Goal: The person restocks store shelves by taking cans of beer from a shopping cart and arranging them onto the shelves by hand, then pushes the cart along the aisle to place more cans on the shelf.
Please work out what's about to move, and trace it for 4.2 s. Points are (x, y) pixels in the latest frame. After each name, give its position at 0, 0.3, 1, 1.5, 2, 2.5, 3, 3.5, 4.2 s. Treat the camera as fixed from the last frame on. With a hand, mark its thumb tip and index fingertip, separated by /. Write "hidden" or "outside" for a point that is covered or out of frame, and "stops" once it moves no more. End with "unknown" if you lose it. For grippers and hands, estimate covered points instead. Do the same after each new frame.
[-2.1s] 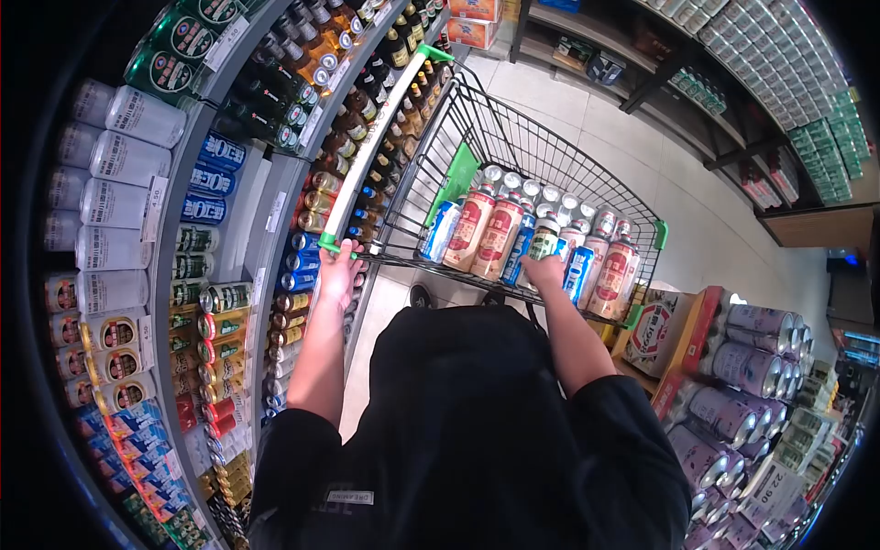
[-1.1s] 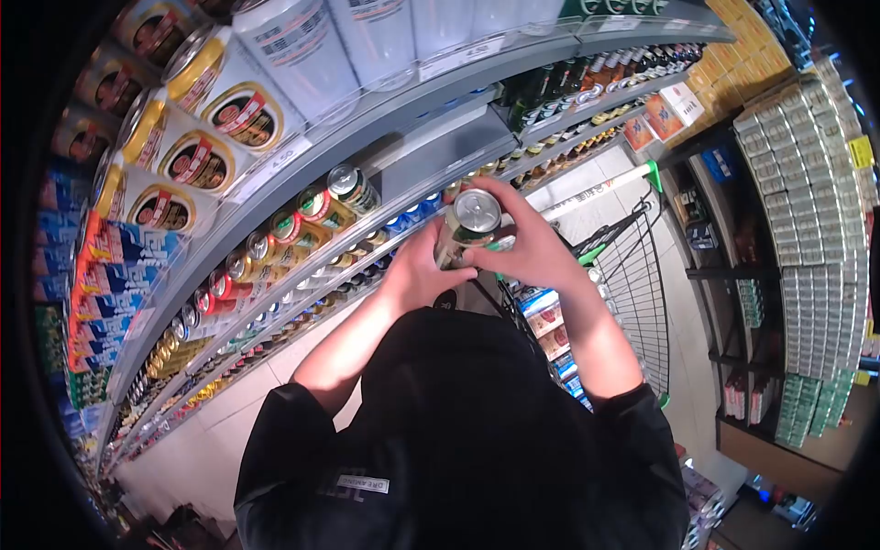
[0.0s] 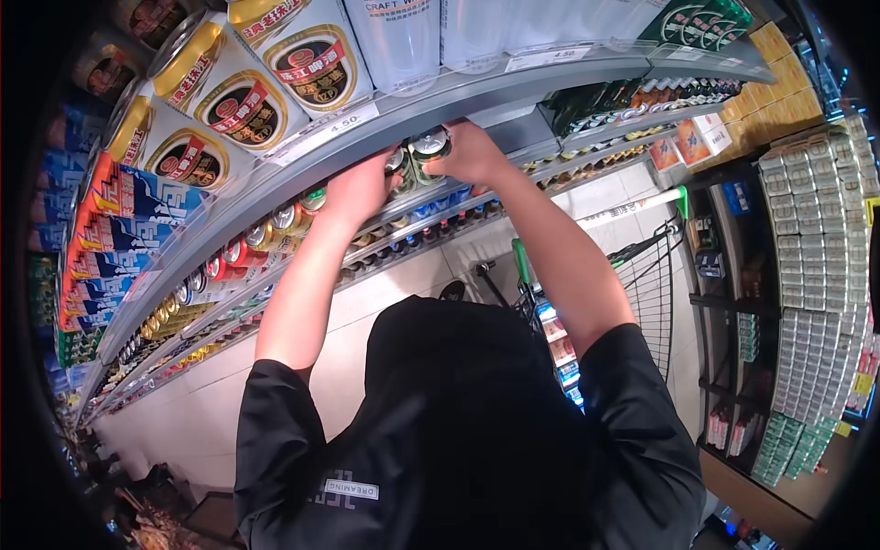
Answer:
blue beer can: (556, 299) (556, 299) (556, 299) (556, 299) (556, 299) (552, 303) (556, 303) (577, 313) (599, 311)
blue beer can: (609, 404) (609, 404) (609, 404) (609, 404) (609, 404) (609, 404) (602, 406) (593, 405) (632, 402)
left hand: (397, 180)/(397, 136) (397, 181)/(399, 138) (398, 177)/(399, 138) (556, 291)/(564, 286) (571, 328)/(574, 322) (575, 315)/(587, 291) (577, 317)/(590, 290) (591, 326)/(607, 303) (613, 300)/(616, 292)
right hand: (428, 168)/(430, 120) (425, 171)/(428, 126) (424, 173)/(441, 122) (573, 324)/(572, 330) (582, 397)/(580, 401) (594, 410)/(593, 411) (611, 396)/(617, 398) (602, 395)/(616, 399) (636, 406)/(655, 402)

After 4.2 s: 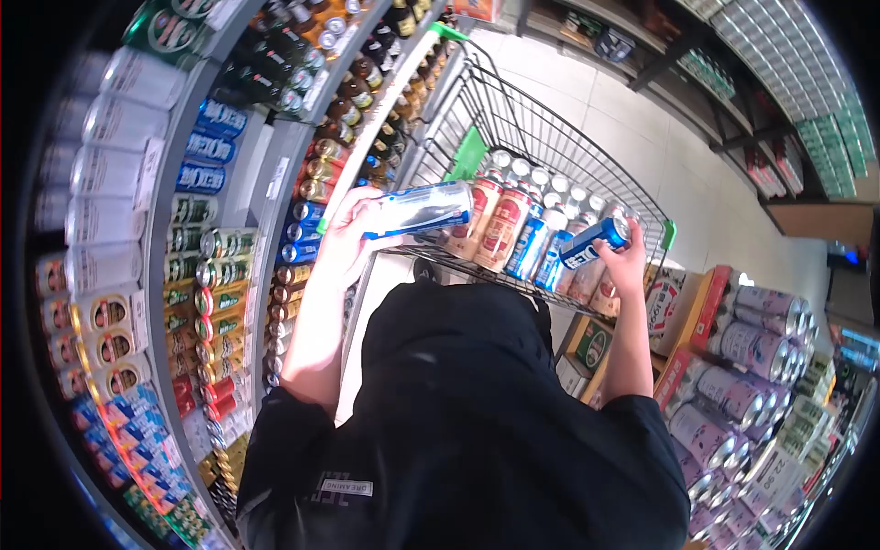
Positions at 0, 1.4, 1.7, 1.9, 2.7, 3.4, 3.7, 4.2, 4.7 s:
blue beer can: (417, 210) (229, 200) (234, 207) (235, 206) (237, 207) (239, 207) (240, 206) (241, 206) (233, 222)
blue beer can: (593, 243) (237, 167) (243, 178) (245, 182) (250, 183) (249, 182) (248, 183) (248, 183) (240, 192)
left hand: (371, 204)/(378, 192) (220, 208)/(199, 192) (227, 214)/(203, 195) (229, 213)/(206, 195) (231, 218)/(204, 195) (233, 217)/(201, 191) (231, 217)/(203, 193) (232, 213)/(207, 199) (308, 212)/(305, 203)
right hand: (599, 244)/(623, 222) (231, 179)/(207, 159) (237, 188)/(215, 168) (239, 192)/(216, 174) (238, 197)/(216, 175) (234, 202)/(221, 172) (234, 201)/(219, 173) (234, 199)/(225, 169) (442, 136)/(446, 135)

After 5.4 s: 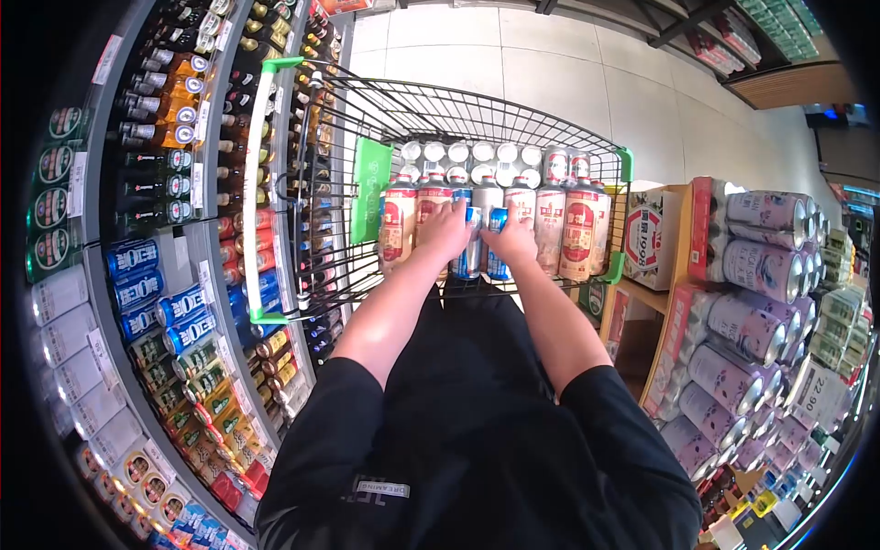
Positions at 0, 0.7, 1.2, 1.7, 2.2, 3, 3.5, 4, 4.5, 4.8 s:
blue beer can: (466, 243) (469, 244) (320, 278) (129, 336) (135, 309) (147, 289) (151, 283) stops
blue beer can: (499, 243) (539, 251) (405, 210) (112, 329) (120, 301) (140, 275) (146, 267) (151, 263) hidden hidden
left hand: (469, 227)/(459, 201) (486, 241)/(478, 207) (339, 291)/(331, 247) (153, 319)/(127, 301) (153, 295)/(127, 283) (163, 280)/(132, 273) (164, 277)/(136, 271) stops
right hand: (484, 234)/(517, 201) (537, 246)/(560, 214) (444, 162)/(452, 120) (155, 285)/(124, 258) (152, 269)/(129, 264) (162, 254)/(145, 253) (165, 255)/(148, 250) (167, 252)/(155, 247) (155, 253)/(147, 255) (155, 255)/(148, 259)

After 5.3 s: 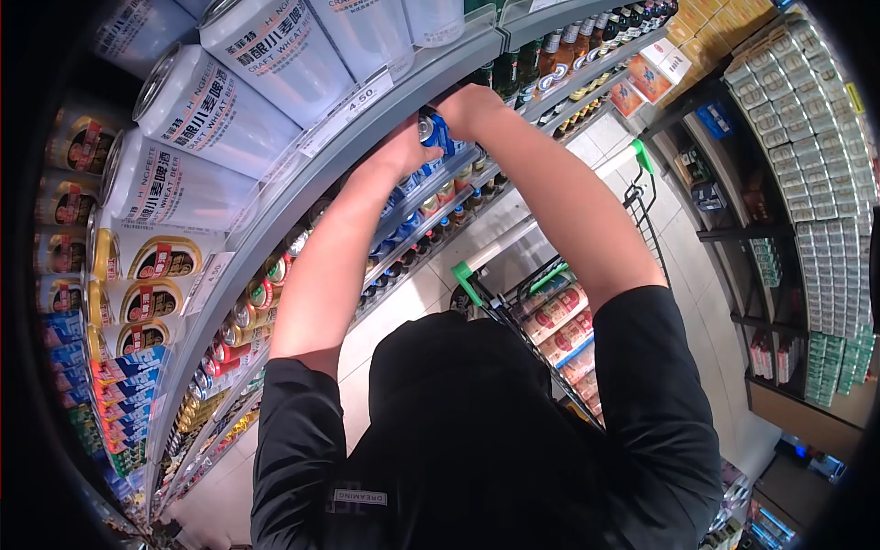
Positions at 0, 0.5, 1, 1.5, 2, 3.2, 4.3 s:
wire shopping cart with green trim: (582, 293) (582, 293) (582, 293) (600, 313) (619, 292) (665, 225) (700, 193)
blue beer can: (432, 133) (430, 133) (437, 152) stops
large red and cream beer can: (569, 335) (569, 335) (569, 335) (569, 335) (569, 335) (569, 335) (653, 219)
left hand: (440, 150)/(418, 102) (439, 150)/(419, 108) (507, 272)/(512, 238) (514, 253)/(492, 243) (525, 245)/(503, 240) (615, 156)/(605, 144) (640, 126)/(635, 116)
right hand: (458, 129)/(433, 105) (453, 134)/(431, 107) (577, 357)/(580, 361) (591, 409)/(585, 408) (608, 395)/(602, 396) (680, 307)/(670, 316) (666, 207)/(675, 227)

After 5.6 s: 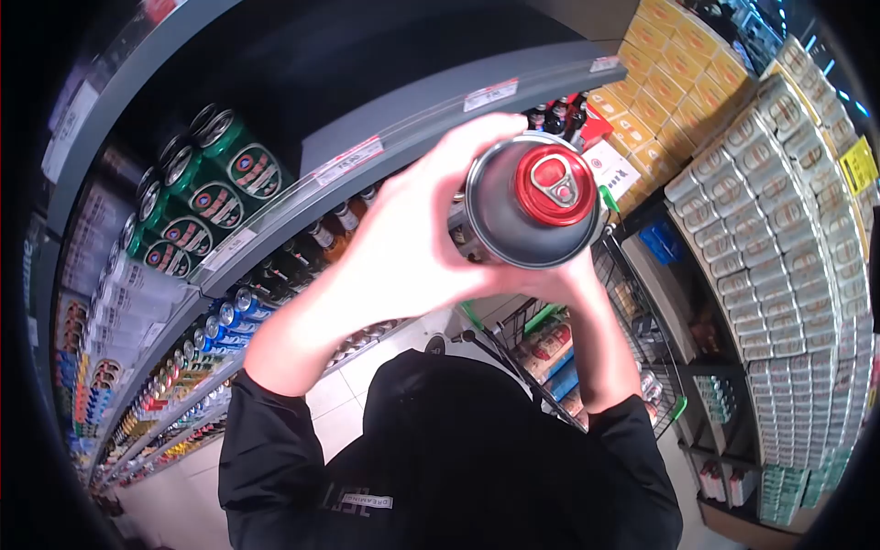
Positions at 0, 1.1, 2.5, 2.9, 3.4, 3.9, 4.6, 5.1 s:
large red and cream beer can: (523, 206) (305, 102) (284, 110) (296, 134) stops
large red and cream beer can: (553, 344) (553, 344) (553, 344) (553, 344) (555, 345) (559, 339) (594, 328) (585, 224)
left hand: (524, 270)/(517, 117) (271, 69)/(255, 20) (270, 83)/(248, 34) (494, 270)/(500, 252) (538, 356)/(542, 344) (542, 366)/(550, 358) (626, 273)/(618, 260) (637, 179)/(633, 158)
right hand: (492, 277)/(511, 186) (311, 154)/(305, 104) (295, 162)/(318, 86) (526, 256)/(536, 245) (552, 348)/(570, 361) (542, 342)/(559, 360) (579, 347)/(587, 329) (541, 282)/(559, 218)

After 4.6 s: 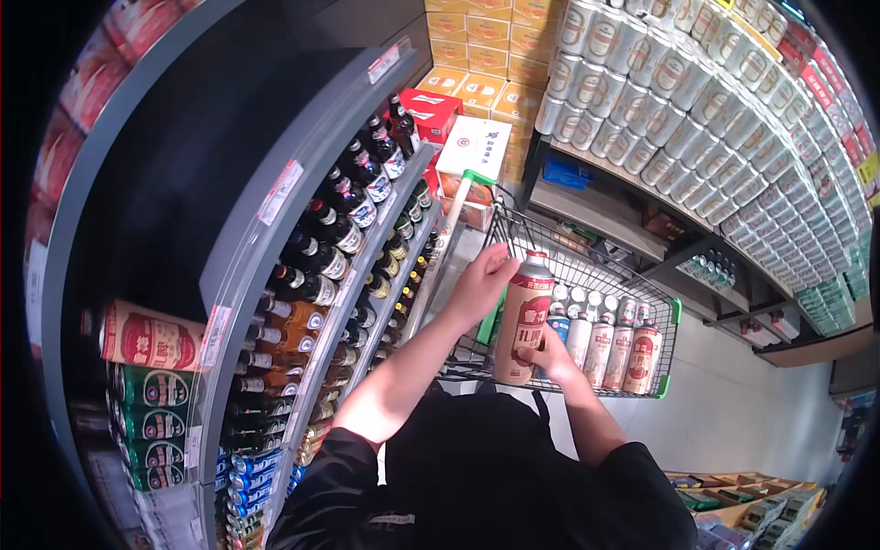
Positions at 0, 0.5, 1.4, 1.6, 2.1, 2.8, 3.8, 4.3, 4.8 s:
large red and cream beer can: (524, 322) (406, 280) (161, 239) (152, 262) (154, 282) (157, 291) (156, 286) (170, 289) (170, 289)
left hand: (514, 261)/(505, 247) (379, 238)/(381, 200) (112, 277)/(83, 233) (93, 281)/(70, 244) (113, 290)/(76, 250) (110, 288)/(99, 264) (116, 272)/(103, 242) (343, 337)/(323, 277) (480, 362)/(488, 334)
right hand: (517, 352)/(518, 327) (404, 355)/(388, 280) (192, 290)/(167, 226) (182, 303)/(163, 242) (183, 314)/(166, 272) (181, 324)/(171, 281) (182, 325)/(182, 267) (365, 313)/(373, 297) (623, 376)/(632, 377)

